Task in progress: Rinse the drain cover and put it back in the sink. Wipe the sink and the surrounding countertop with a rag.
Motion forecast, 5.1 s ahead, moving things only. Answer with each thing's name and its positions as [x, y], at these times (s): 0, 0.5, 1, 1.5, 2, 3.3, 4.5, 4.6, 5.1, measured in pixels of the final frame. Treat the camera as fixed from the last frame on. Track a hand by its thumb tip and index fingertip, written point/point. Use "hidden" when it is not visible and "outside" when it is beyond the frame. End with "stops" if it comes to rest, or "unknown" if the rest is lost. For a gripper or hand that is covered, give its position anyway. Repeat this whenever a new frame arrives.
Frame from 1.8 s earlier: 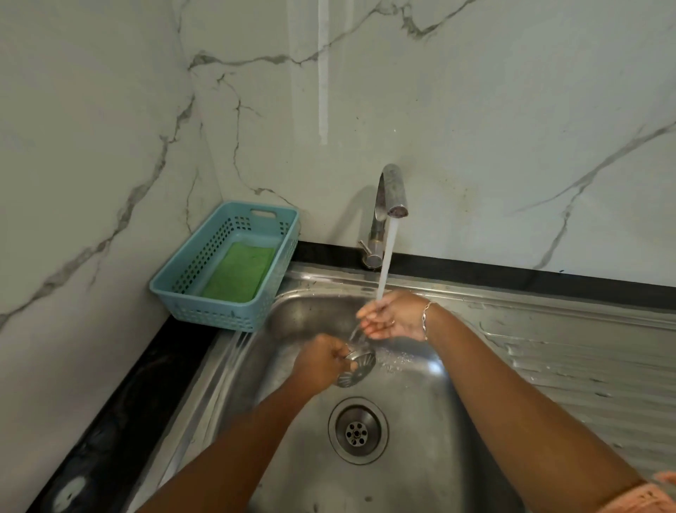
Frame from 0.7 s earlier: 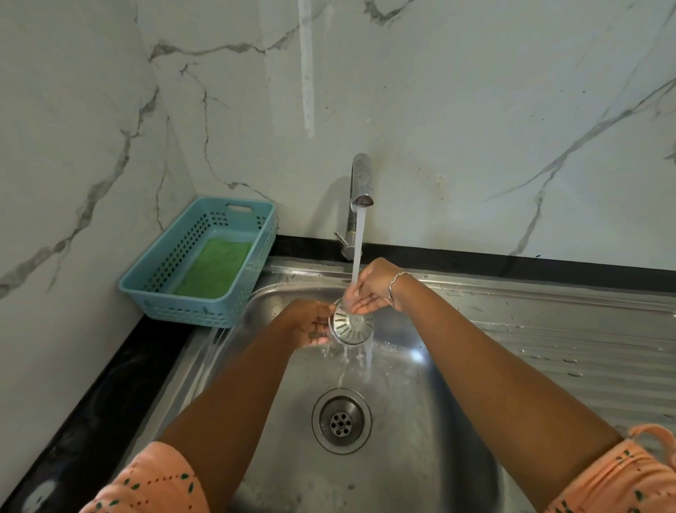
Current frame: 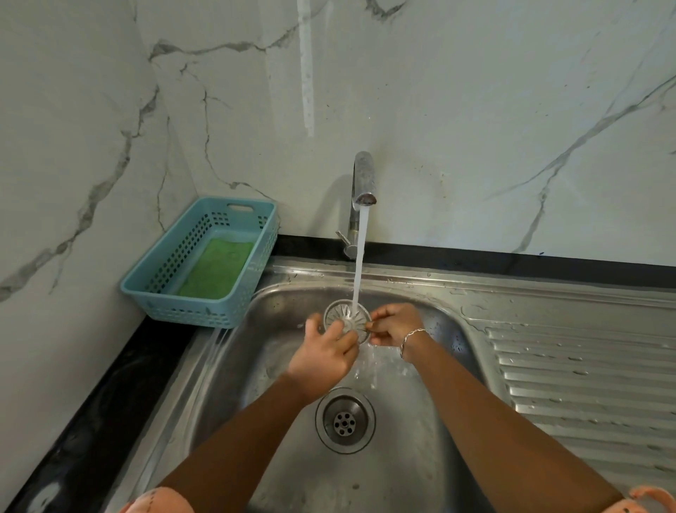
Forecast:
round slotted steel drain cover: [346, 320] [348, 326] [359, 320] [361, 321] [358, 338] [350, 414] [346, 418] stops
left hand: [336, 357]/[347, 352] [345, 314]/[346, 312] [355, 309]/[355, 304] [356, 315]/[358, 312] [348, 332]/[351, 332] [347, 422]/[354, 410] [339, 438]/[339, 436] [336, 434]/[342, 425] [357, 368]/[341, 320]
right hand: [369, 331]/[369, 324] [359, 300]/[353, 295] [356, 292]/[350, 287] [348, 232]/[344, 217] [347, 224]/[339, 231] [391, 380]/[396, 354] [381, 398]/[385, 371] [380, 396]/[385, 369] [374, 359]/[380, 316]

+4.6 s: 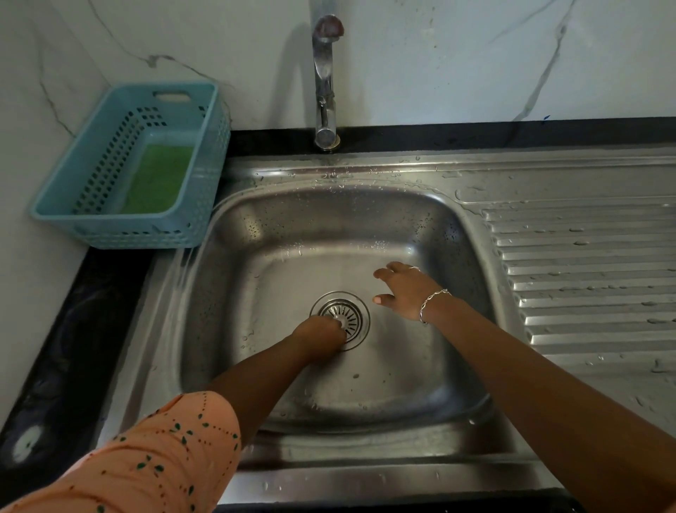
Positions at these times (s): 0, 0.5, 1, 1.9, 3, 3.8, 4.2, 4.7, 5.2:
folded green rag: [158, 179] [158, 179] [158, 179] [158, 179] [142, 171] [32, 60] [133, 149] [306, 205] [455, 263]
left hand: [332, 335]/[337, 326] [345, 271]/[321, 221] [330, 242]/[289, 191] [71, 186]/[73, 169] [41, 180]/[50, 173] outside [57, 69]/[53, 64] [288, 157]/[281, 153] [406, 199]/[407, 207]
right hand: [372, 295]/[375, 268] [362, 258]/[365, 211] [350, 228]/[353, 176] [168, 141]/[162, 143] [152, 198]/[155, 190] outside [128, 42]/[112, 37] [336, 233]/[324, 202] [471, 253]/[454, 230]

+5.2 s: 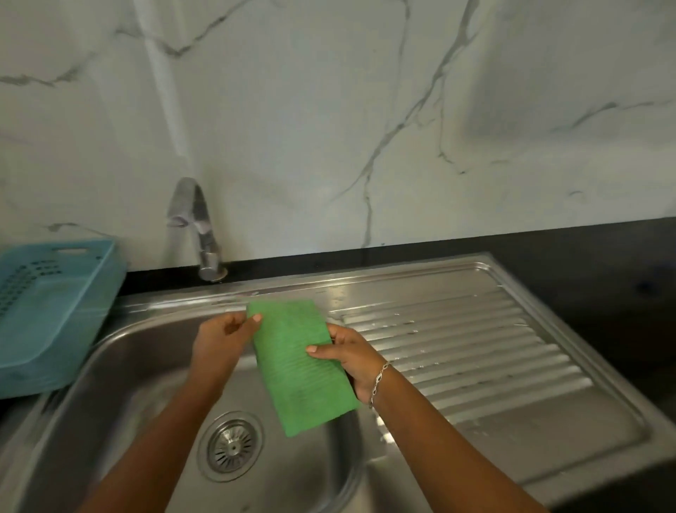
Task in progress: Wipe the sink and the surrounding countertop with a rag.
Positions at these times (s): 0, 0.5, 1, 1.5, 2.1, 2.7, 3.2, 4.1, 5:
folded green rag: [300, 364] [567, 368] [600, 390] [602, 398] [545, 336] [499, 287] [495, 288] [425, 300] [353, 323]
left hand: [258, 318]/[261, 324] [339, 346]/[328, 331] [359, 353]/[347, 340] [370, 358]/[353, 351] [369, 350]/[366, 336] [367, 331]/[360, 325] [353, 342]/[350, 328] [334, 355]/[320, 348] [274, 387]/[267, 367]
right hand: [307, 354]/[298, 337] [569, 350]/[558, 336] [573, 395]/[589, 389] [570, 400]/[567, 367] [514, 332]/[518, 310] [470, 284]/[477, 271] [473, 285]/[477, 271] [397, 296]/[405, 280] [328, 324]/[336, 299]

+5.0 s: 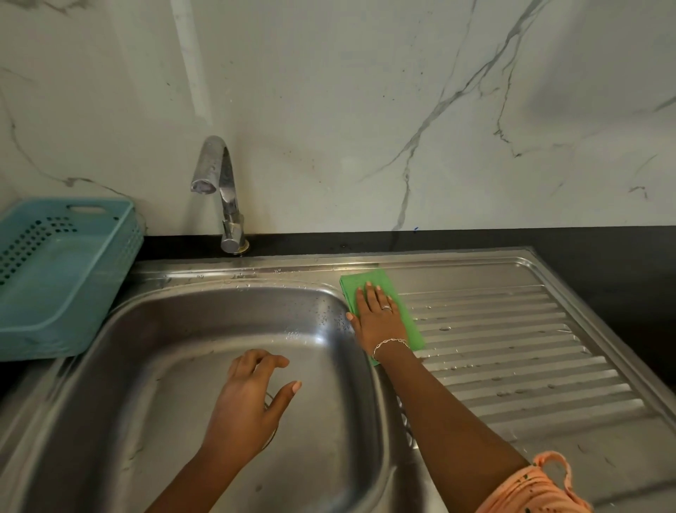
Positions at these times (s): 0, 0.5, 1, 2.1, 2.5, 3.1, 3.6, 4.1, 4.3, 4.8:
folded green rag: [380, 314] [402, 331] [464, 330] [561, 334] [542, 340] [490, 354] [434, 360] [404, 375] [408, 384] [449, 391]
left hand: [295, 379]/[288, 357] [317, 391]/[310, 366] [403, 401]/[371, 381] [420, 396]/[402, 371] [418, 394]/[402, 369] [388, 401]/[371, 376] [362, 408]/[350, 383] [369, 408]/[348, 385] [371, 405]/[356, 379] [399, 400]/[383, 375]
right hand: [350, 312]/[361, 285] [375, 326]/[382, 298] [437, 323]/[440, 299] [532, 326]/[536, 305] [508, 332]/[515, 310] [470, 355]/[456, 318] [399, 357]/[409, 326] [368, 383]/[377, 345] [375, 389]/[382, 350] [421, 394]/[421, 355]

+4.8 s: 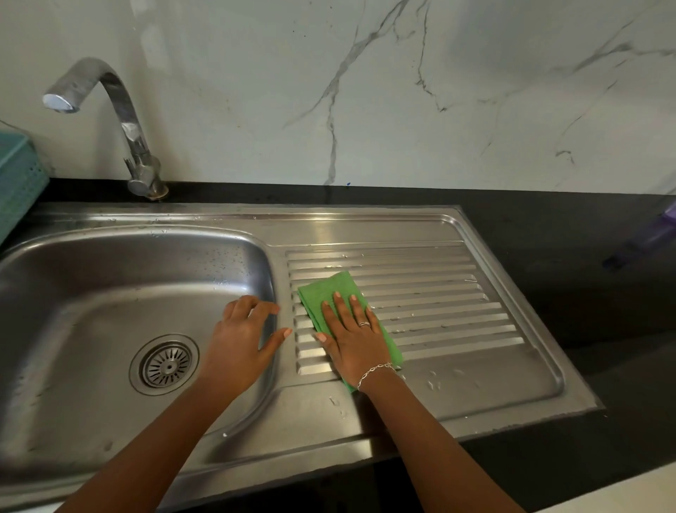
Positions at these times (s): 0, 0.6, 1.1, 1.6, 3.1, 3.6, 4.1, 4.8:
folded green rag: [348, 328] [442, 318] [487, 312] [492, 335] [308, 371] [305, 377] [337, 359] [522, 303]
left hand: [285, 330]/[276, 309] [312, 331]/[303, 310] [313, 333]/[304, 312] [309, 336]/[300, 314] [249, 340]/[245, 317] [253, 336]/[248, 314] [251, 329]/[244, 310] [280, 329]/[275, 311]
right hand: [320, 331]/[326, 297] [420, 315]/[421, 288] [467, 307]/[468, 284] [465, 329]/[476, 303] [268, 388]/[281, 342] [277, 410]/[272, 372] [349, 328]/[336, 327] [547, 327]/[543, 309]

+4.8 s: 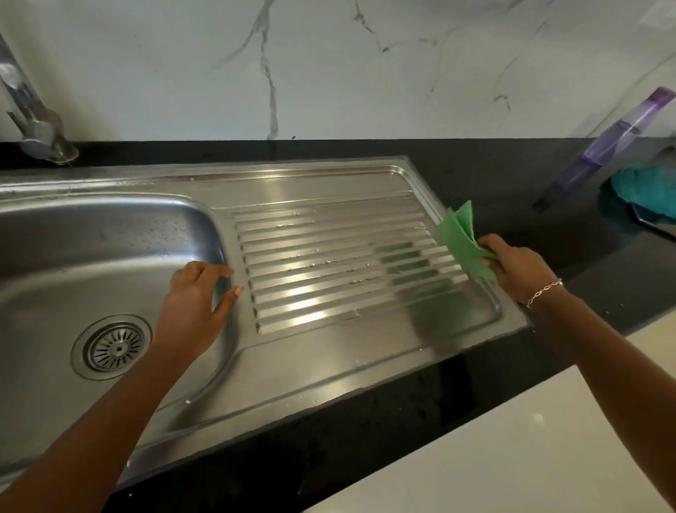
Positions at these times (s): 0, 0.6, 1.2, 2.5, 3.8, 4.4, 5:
folded green rag: [465, 242] [433, 311] [312, 346] [195, 350] outside outside outside
left hand: [233, 291]/[225, 275] [213, 294]/[206, 276] [157, 305]/[152, 285] outside outside outside outside
right hand: [487, 261]/[483, 246] [459, 325]/[459, 322] [316, 369]/[324, 367] [197, 393]/[209, 387] outside outside outside

